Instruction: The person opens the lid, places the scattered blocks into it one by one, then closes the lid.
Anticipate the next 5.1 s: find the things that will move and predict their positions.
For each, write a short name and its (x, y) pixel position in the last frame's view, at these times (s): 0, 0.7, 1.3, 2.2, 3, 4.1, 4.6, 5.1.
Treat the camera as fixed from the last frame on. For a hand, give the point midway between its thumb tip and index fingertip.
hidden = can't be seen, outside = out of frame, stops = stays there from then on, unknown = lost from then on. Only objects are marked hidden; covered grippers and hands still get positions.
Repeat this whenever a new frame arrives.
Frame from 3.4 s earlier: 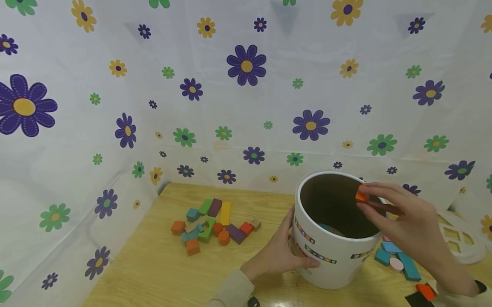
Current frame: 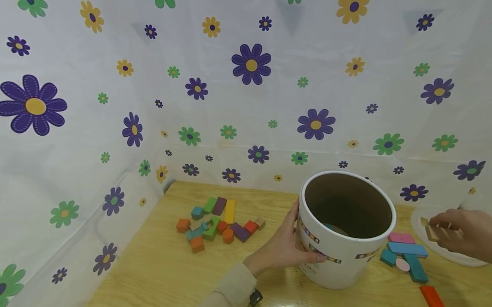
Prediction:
plain wooden block: hidden (396, 194) (359, 187) hidden hidden hidden hidden hidden

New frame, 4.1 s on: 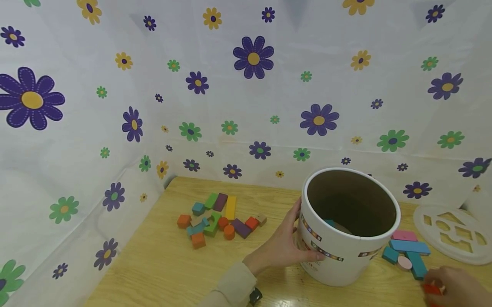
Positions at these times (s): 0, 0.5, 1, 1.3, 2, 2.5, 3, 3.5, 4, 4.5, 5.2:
long red block: hidden hidden hidden (428, 245) (408, 197) (384, 191) (365, 190) hidden hidden hidden hidden

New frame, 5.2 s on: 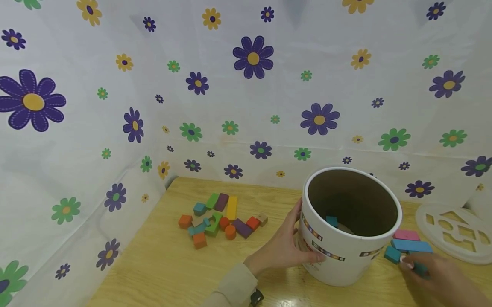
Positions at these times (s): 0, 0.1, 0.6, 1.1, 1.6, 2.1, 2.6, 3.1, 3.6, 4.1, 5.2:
pale pink cylinder block: (406, 260) (405, 260) (408, 277) (408, 279) (406, 278) (413, 220) (405, 194) (382, 187) (364, 185) hidden hidden
right hand: (382, 262) (382, 263) (376, 269) (374, 273) (375, 271) (393, 217) (388, 190) (368, 189) (352, 190) (367, 189) (399, 256)

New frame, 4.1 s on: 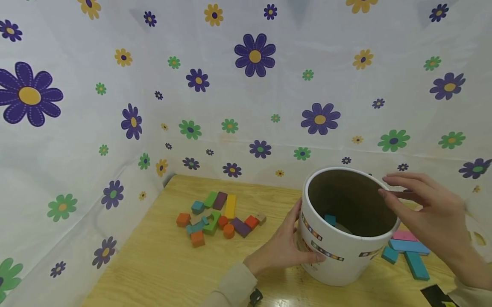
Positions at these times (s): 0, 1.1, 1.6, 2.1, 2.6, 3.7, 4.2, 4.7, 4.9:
long teal block: (417, 265) (416, 266) (413, 263) (412, 265) (413, 265) (422, 207) (391, 190) (380, 189) (379, 190)
right hand: (368, 189) (397, 256) (395, 266) (392, 265) (388, 261) (405, 200) (375, 188) (366, 190) (364, 190)

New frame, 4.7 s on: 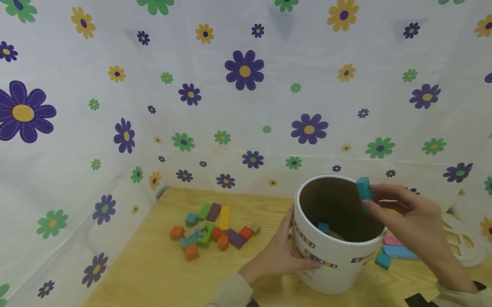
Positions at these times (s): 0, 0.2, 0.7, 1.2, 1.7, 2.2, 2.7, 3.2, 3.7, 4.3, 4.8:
long light blue block: (400, 252) (400, 252) (400, 252) (400, 252) (394, 251) (403, 269) (406, 268) (408, 271) (408, 260) (413, 209) (381, 188)
pink rectangular block: (393, 241) (393, 241) (393, 241) (393, 241) (393, 241) (402, 257) (408, 256) stops
right hand: (354, 195) (353, 196) (374, 190) (385, 231) (372, 245) (384, 266) (386, 267) (388, 272) (389, 254) (395, 201) (368, 185)

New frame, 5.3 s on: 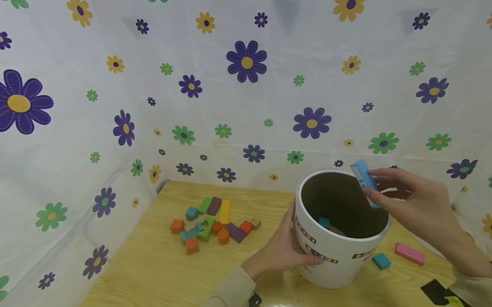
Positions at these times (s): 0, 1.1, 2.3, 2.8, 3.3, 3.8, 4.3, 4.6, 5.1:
long light blue block: (367, 182) (332, 227) stops
pink rectangular block: (410, 253) (410, 253) (407, 257) (407, 259) (407, 259) (409, 240) (406, 191) (382, 183) (362, 185)
right hand: (353, 182) (381, 193) (383, 251) (390, 257) (390, 256) (387, 235) (386, 192) (366, 186) (348, 188)

